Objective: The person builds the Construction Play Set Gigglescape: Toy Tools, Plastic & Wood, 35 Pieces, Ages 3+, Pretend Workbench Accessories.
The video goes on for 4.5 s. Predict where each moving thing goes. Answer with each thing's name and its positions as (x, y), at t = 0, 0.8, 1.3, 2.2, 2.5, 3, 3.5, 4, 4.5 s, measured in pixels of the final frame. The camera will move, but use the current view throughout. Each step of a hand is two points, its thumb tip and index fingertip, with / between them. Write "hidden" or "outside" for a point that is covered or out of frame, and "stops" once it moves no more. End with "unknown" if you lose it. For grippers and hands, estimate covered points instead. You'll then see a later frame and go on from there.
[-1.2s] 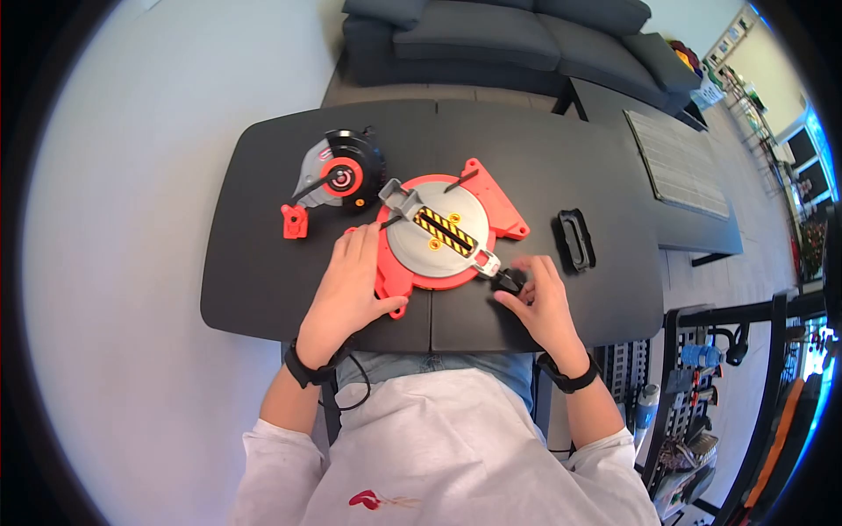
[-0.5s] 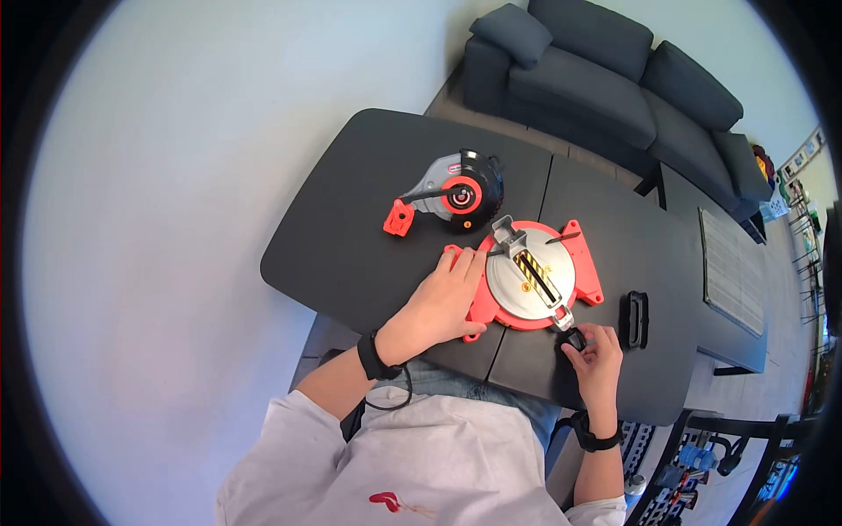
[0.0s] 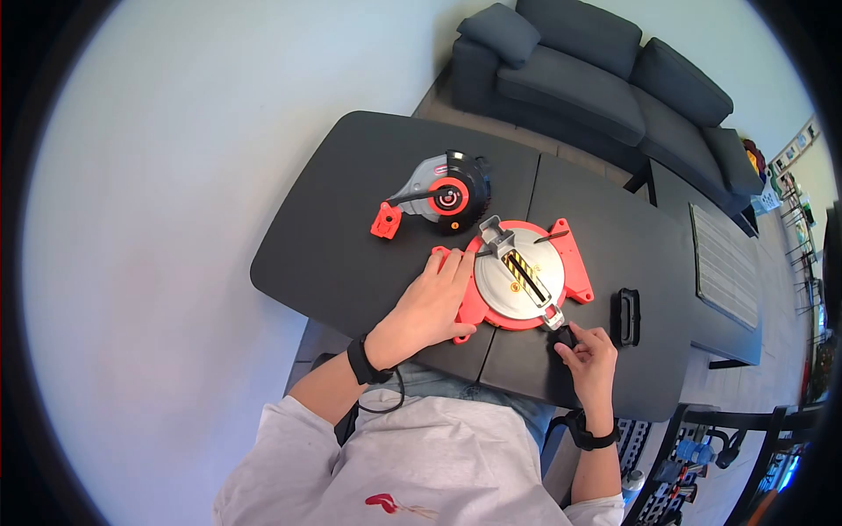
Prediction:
left hand: (469, 327)/(468, 255) (467, 331)/(471, 252) (466, 331)/(470, 255) (469, 331)/(469, 255) (470, 332)/(468, 255) (469, 329)/(469, 255) (407, 230)/(387, 180) (402, 206)/(400, 187) (407, 201)/(403, 186)

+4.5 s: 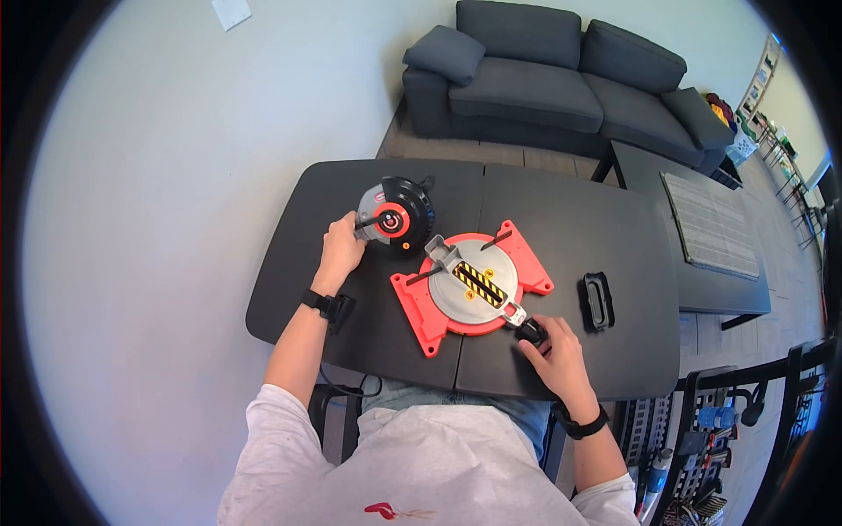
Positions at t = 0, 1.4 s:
black and gray toy miter saw head: (391, 217) (472, 242)
left hand: (364, 236)/(358, 224) (437, 253)/(446, 229)

